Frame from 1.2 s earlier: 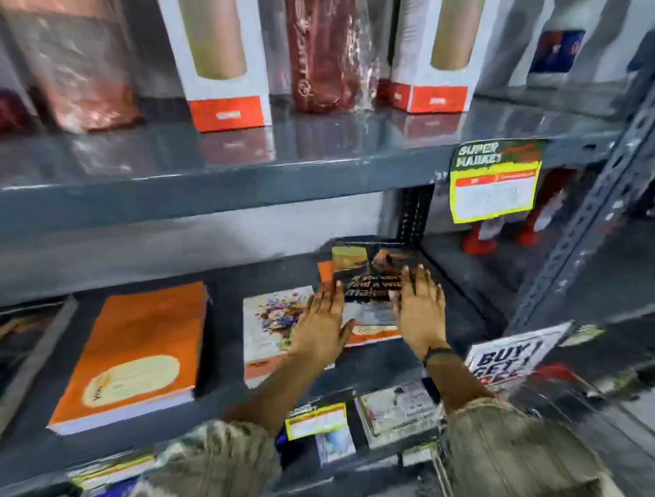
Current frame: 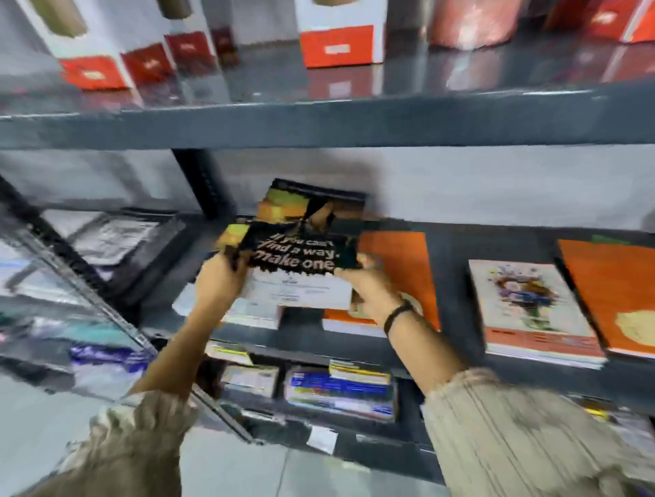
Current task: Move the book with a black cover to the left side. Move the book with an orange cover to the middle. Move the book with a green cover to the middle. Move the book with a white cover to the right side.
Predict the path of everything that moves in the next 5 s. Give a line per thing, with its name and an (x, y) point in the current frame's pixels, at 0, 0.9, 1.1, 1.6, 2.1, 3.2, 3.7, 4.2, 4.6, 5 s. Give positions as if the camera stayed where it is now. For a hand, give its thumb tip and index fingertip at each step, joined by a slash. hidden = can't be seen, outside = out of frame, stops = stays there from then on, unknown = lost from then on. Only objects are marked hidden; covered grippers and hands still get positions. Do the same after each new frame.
black-cover book with slogan: (301, 256) (242, 266) stops
orange-cover notebook: (619, 292) (619, 292) (651, 294) (644, 277) (390, 256) (388, 267) stops
green-cover coffee notebook: hidden outside outside outside outside (625, 279) (526, 286) (525, 293) stops
white floral-cover notebook: hidden hidden hidden hidden (632, 312) (632, 312) (632, 312) (638, 294) (637, 294) (553, 278)
left hand: (244, 252)/(235, 261) (509, 257)/(507, 259) outside/(608, 286) (574, 271)/(595, 266) (334, 251)/(333, 253) (622, 273)/(609, 268) (498, 299)/(489, 289) (641, 263)/(612, 262) (627, 260)/(590, 262) (539, 250)/(529, 245)
right hand: (336, 273)/(338, 261) (586, 273)/(579, 267) outside outside (417, 279)/(417, 272) outside (583, 317)/(594, 286) outside outside (605, 287)/(605, 272)

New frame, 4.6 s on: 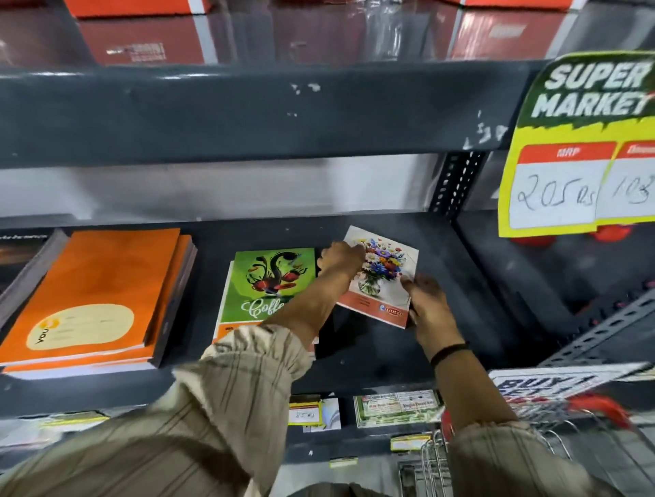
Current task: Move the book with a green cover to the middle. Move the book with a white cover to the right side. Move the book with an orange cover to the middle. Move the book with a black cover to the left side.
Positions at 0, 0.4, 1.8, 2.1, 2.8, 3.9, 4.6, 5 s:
white floral-cover notebook: (378, 276) (290, 275) (267, 302) (269, 303) (286, 299) stops
left hand: (360, 247)/(344, 249) (257, 252)/(252, 246) (233, 363)/(216, 320) (230, 364)/(217, 322) (15, 304)/(9, 290) (39, 373)/(23, 322) outside outside
right hand: (399, 278)/(399, 276) (317, 282)/(328, 264) (291, 360)/(305, 314) (292, 361)/(303, 320) (149, 284)/(169, 272) (116, 364)/(154, 318) (37, 345)/(85, 300) outside

